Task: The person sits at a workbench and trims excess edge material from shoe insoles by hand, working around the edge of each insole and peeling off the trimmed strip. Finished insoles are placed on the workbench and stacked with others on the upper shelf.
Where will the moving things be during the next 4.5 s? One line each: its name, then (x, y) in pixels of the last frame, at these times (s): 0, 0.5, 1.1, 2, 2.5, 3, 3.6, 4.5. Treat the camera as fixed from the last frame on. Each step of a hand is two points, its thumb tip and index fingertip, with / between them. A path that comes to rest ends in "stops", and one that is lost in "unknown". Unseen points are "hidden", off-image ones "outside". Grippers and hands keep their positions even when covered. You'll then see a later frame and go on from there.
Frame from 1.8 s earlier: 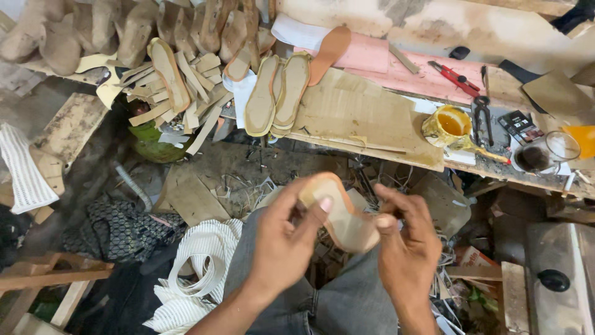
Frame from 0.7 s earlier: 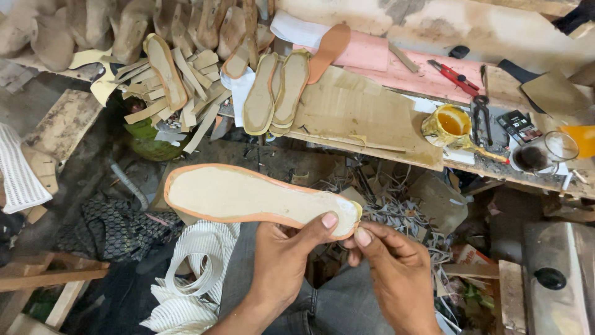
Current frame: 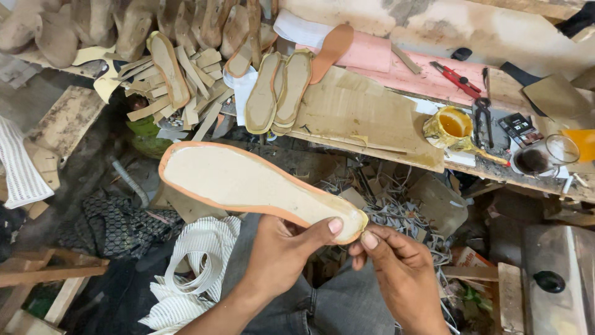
beige insole with folded orange edging: (260, 189) (265, 187) (257, 189) (280, 154) (284, 146) (298, 148) (305, 153) (300, 212)
left hand: (335, 225)/(340, 218) (339, 232)/(344, 221) (335, 226)/(340, 216) (338, 205)/(343, 200) (337, 211)/(338, 203) (333, 222)/(338, 212) (327, 223)/(334, 213) (279, 168)/(280, 150)
right hand: (371, 238)/(357, 233) (376, 239)/(360, 238) (363, 244)/(361, 223) (368, 221)/(355, 213) (364, 224)/(351, 222) (356, 231)/(344, 235) (347, 231)/(340, 227) (346, 255)/(341, 240)

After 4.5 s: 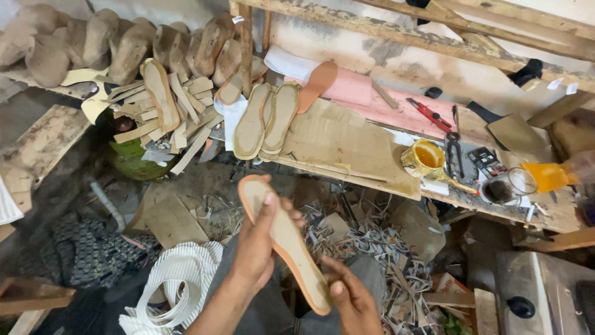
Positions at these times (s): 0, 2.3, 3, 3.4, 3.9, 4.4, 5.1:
orange-backed beige insole with pen mark: (252, 121) (243, 119) (311, 255) (323, 254) (313, 255) (275, 235) (268, 231)
left hand: (266, 195)/(268, 177) (234, 146)/(227, 144) (295, 223)/(318, 217) (328, 242)/(329, 233) (326, 243)/(323, 229) (312, 243)/(310, 216) (302, 247)/(312, 213)

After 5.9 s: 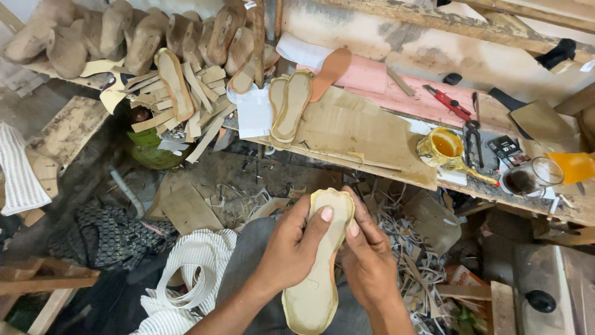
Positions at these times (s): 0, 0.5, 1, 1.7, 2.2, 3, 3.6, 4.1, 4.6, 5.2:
orange-backed beige insole with pen mark: (320, 261) (303, 273) (292, 276) (321, 265) (321, 259) (321, 248) (257, 187) (266, 175) (277, 161) (305, 176)
left hand: (328, 212)/(335, 204) (337, 224)/(341, 225) (338, 237)/(349, 213) (333, 207)/(331, 199) (326, 200)/(322, 191) (318, 192)/(320, 188) (322, 207)/(321, 195) (332, 212)/(334, 200) (334, 228)/(332, 207) (332, 218)/(344, 202)
right hand: (352, 225)/(345, 195) (361, 232)/(359, 212) (366, 230)/(345, 237) (354, 202)/(335, 206) (345, 209)/(324, 202) (327, 221)/(323, 220) (340, 235)/(345, 200) (365, 232)/(362, 203) (365, 244)/(358, 218) (340, 246)/(329, 249)

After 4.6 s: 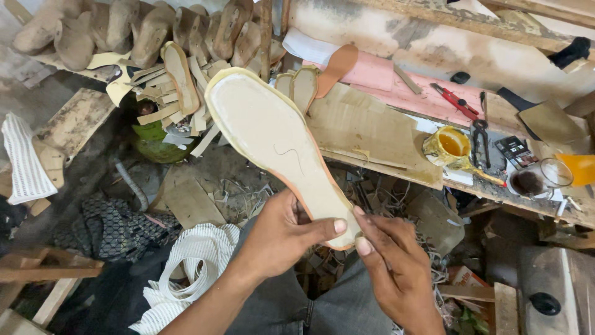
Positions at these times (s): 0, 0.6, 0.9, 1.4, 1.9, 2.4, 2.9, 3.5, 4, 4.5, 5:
orange-backed beige insole with pen mark: (284, 156) (311, 172) (312, 173) (243, 181) (261, 167) (288, 162) (306, 157) (286, 159) (320, 215) (347, 228) (343, 237)
left hand: (340, 224)/(338, 204) (338, 214)/(350, 198) (333, 200)/(350, 206) (295, 188)/(312, 185) (302, 180)/(321, 184) (320, 181)/(337, 191) (332, 184)/(342, 200) (327, 186)/(339, 195) (323, 198)/(336, 180) (346, 210)/(345, 200) (346, 224)/(346, 211)
right hand: (370, 242)/(364, 216) (344, 243)/(333, 246) (361, 233)/(337, 237) (361, 242)/(339, 237) (355, 258)/(338, 254) (354, 264)/(335, 270) (343, 262)/(332, 270) (349, 244)/(333, 251) (367, 233)/(356, 217) (379, 227)/(367, 213) (392, 214)/(376, 202)

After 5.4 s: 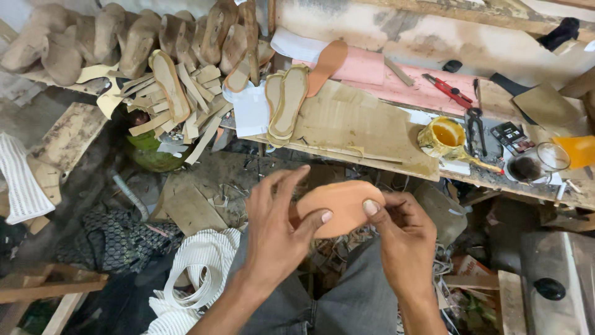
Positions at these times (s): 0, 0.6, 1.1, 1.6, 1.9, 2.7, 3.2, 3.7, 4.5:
orange-backed beige insole with pen mark: (335, 209) (282, 203) (285, 199) (295, 197) (307, 207) (350, 247) (318, 265) (326, 258) (325, 250)
left hand: (332, 219)/(311, 188) (310, 212)/(316, 195) (322, 222)/(327, 203) (326, 230)/(327, 214) (332, 243)/(335, 225) (315, 214)/(320, 186) (337, 228)/(352, 200) (329, 208)/(342, 195) (320, 201)/(319, 174)
right hand: (373, 205)/(373, 202) (376, 222)/(366, 210) (375, 221)/(359, 215) (360, 230)/(350, 217) (359, 232)/(349, 226) (363, 227)/(361, 204) (371, 228)/(345, 231) (363, 227)/(332, 223) (349, 232)/(335, 235)

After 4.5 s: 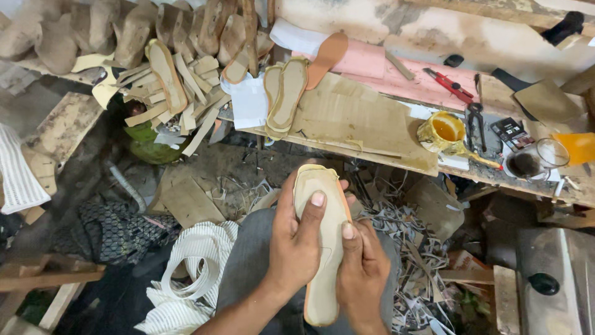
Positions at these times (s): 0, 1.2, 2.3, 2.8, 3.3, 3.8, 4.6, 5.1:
orange-backed beige insole with pen mark: (324, 244) (344, 247) (353, 246) (359, 233) (355, 267) (354, 266) (299, 263) (298, 266)
left hand: (319, 195)/(318, 168) (299, 183)/(336, 171) (333, 220)/(349, 231) (346, 235)/(350, 236) (342, 215)/(342, 184) (341, 211)/(343, 190) (333, 227)/(349, 191) (337, 231)/(354, 196)
right hand: (348, 226)/(334, 229) (347, 228)/(362, 188) (362, 215)/(372, 186) (377, 205)/(398, 174) (356, 239)/(368, 194) (350, 236)/(360, 195) (366, 243)/(355, 231) (365, 246)/(356, 235)

